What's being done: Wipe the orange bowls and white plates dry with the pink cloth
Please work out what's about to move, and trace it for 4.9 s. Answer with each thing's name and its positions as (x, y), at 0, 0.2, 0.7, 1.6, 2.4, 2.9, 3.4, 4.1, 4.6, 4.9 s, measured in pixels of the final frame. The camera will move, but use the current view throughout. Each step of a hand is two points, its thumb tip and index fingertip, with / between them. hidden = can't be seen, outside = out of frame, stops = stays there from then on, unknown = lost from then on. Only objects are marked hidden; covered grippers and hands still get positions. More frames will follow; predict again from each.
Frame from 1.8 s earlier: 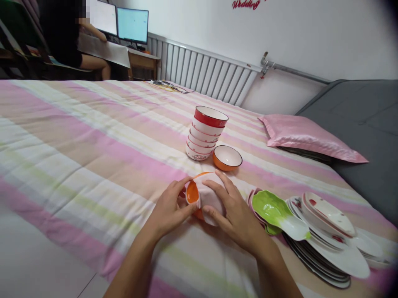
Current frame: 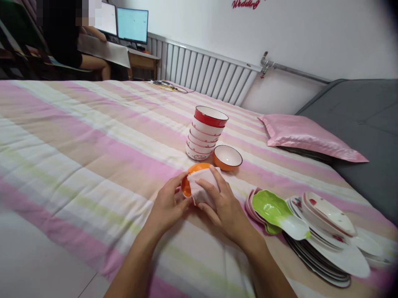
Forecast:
pale pink cloth: (203, 186) (202, 185) (200, 186) (205, 193) (206, 193) (210, 187) (204, 194) (207, 196) (207, 196) (204, 195)
right hand: (204, 202)/(197, 181) (203, 201)/(197, 181) (204, 201)/(194, 182) (208, 190)/(215, 175) (214, 181)/(209, 177) (223, 179)/(218, 168) (210, 185)/(218, 165) (205, 188)/(224, 168) (205, 187)/(222, 169) (201, 190)/(215, 171)

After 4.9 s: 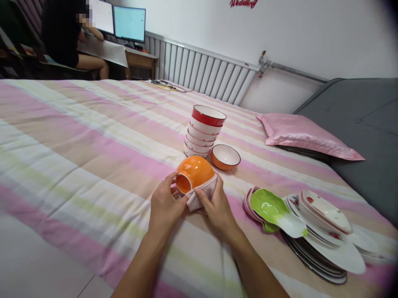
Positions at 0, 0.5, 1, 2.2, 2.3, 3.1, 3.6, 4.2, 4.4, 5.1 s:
orange bowl with white inside: (196, 175) (203, 183) (203, 182) (197, 177) (196, 177) (203, 184) (200, 182) (200, 181) (199, 180) (196, 177)
pale pink cloth: (201, 195) (212, 198) (208, 198) (202, 198) (201, 198) (210, 198) (205, 197) (206, 198) (205, 198) (201, 197)
left hand: (189, 191)/(180, 173) (196, 196)/(190, 182) (189, 203)/(197, 176) (182, 196)/(180, 172) (182, 196)/(180, 173) (196, 200)/(193, 178) (189, 197)/(185, 179) (185, 197)/(195, 175) (184, 197)/(193, 173) (183, 194)/(185, 170)
right hand: (198, 189)/(213, 170) (210, 182)/(220, 169) (207, 183)/(222, 168) (199, 188)/(212, 172) (198, 188)/(212, 173) (209, 183)/(221, 170) (204, 185)/(215, 175) (205, 185)/(214, 178) (204, 186)/(213, 178) (200, 188)/(209, 180)

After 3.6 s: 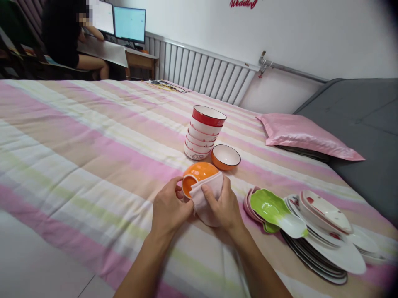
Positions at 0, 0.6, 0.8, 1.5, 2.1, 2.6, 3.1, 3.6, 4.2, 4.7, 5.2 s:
orange bowl with white inside: (201, 182) (200, 182) (200, 181) (197, 177) (194, 176) (197, 180) (194, 187) (193, 187) (202, 196) stops
pale pink cloth: (206, 198) (206, 198) (205, 198) (202, 197) (202, 194) (198, 198) (202, 204) (209, 205) (243, 175) (221, 179) (211, 179)
left hand: (190, 197)/(186, 179) (185, 198)/(196, 175) (184, 197)/(193, 173) (184, 194)/(185, 171) (186, 193)/(180, 171) (189, 181)/(189, 184) (200, 192)/(187, 194) (191, 182)/(186, 186) (204, 197)/(193, 182) (207, 202)/(196, 183) (204, 201)/(194, 183)
right hand: (205, 185)/(216, 176) (205, 185)/(215, 178) (204, 186)/(214, 178) (201, 188)/(210, 180) (197, 194)/(206, 181) (193, 206)/(190, 198) (199, 219)/(184, 210) (220, 209)/(198, 204) (242, 170)/(244, 162) (220, 202)/(226, 165) (220, 190)/(216, 197)

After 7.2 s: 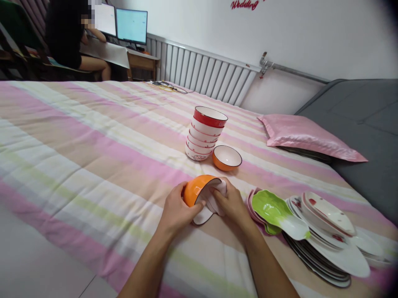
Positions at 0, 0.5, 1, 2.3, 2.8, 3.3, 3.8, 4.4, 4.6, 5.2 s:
orange bowl with white inside: (201, 196) (199, 191) (197, 189) (200, 191) (200, 191) (199, 191) (198, 190) (199, 190) (199, 190) (193, 186)
pale pink cloth: (215, 195) (214, 203) (220, 193) (203, 200) (198, 212) (201, 211) (205, 201) (201, 208) (200, 208) (216, 214)
left hand: (203, 201)/(194, 185) (201, 191)/(191, 183) (202, 190)/(188, 181) (209, 202)/(190, 182) (205, 195)/(191, 183) (203, 189)/(192, 184) stops
right hand: (215, 189)/(212, 182) (212, 192)/(214, 191) (221, 182)/(228, 179) (200, 209)/(193, 191) (197, 215)/(192, 220) (200, 210)/(195, 205) (199, 196)/(195, 188) (209, 210)/(195, 203) (207, 212)/(192, 204) (225, 219)/(213, 210)

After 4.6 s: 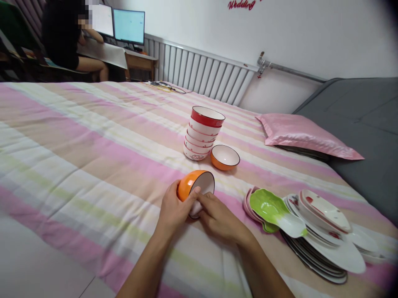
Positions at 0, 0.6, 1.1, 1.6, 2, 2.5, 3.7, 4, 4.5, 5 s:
orange bowl with white inside: (196, 190) (190, 186) (186, 183) (190, 183) (196, 180) (214, 166) (224, 152) (226, 150) hidden hidden
pale pink cloth: (197, 208) (212, 213) (226, 190) (229, 188) stops
right hand: (204, 211)/(190, 204) (222, 218)/(210, 209) (230, 184)/(233, 173) (205, 190)/(202, 190) (208, 190)/(207, 192) (225, 181)/(224, 184) unknown

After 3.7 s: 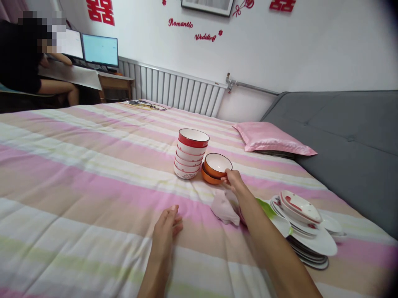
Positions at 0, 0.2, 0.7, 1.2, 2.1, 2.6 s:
left hand: (177, 204)/(180, 208) (178, 204)/(180, 208) (175, 204)/(179, 208) (175, 204)/(178, 209) (172, 204)/(173, 206) (190, 226)/(178, 209)

